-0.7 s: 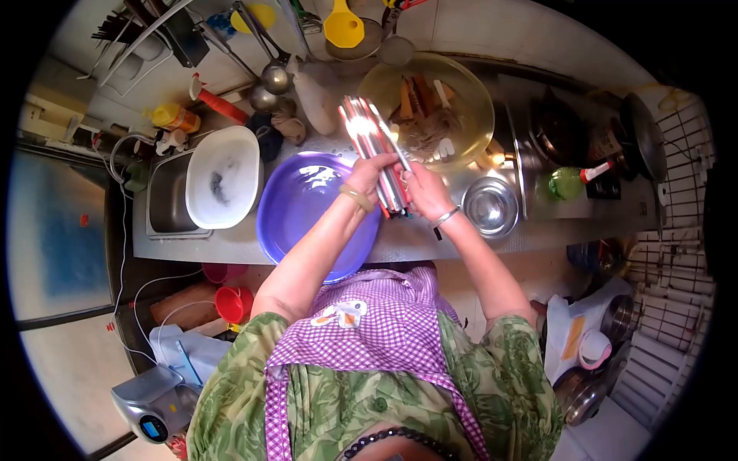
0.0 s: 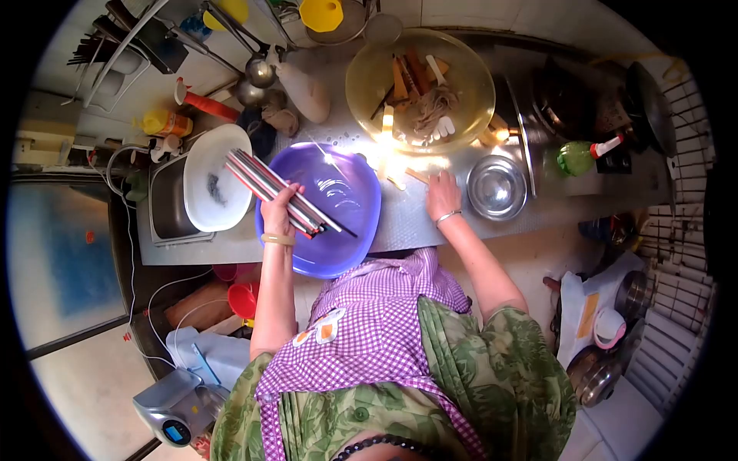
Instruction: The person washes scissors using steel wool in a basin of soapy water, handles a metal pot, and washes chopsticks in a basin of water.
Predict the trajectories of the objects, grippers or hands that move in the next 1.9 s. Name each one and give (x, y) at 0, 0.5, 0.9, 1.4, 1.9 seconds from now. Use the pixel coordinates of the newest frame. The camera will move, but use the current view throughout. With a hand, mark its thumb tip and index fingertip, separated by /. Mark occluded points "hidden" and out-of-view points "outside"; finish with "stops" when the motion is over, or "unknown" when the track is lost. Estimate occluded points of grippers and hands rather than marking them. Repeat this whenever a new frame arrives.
bundle of chopsticks: (280, 195) (308, 206) stops
left hand: (296, 187)/(290, 184) (315, 198)/(305, 194) (317, 200)/(306, 196) (319, 201)/(314, 197) (320, 204)/(316, 200)
right hand: (432, 185)/(432, 179) (416, 129)/(414, 118) (383, 107)/(373, 106) (380, 92)/(372, 79) (401, 108)/(402, 108)

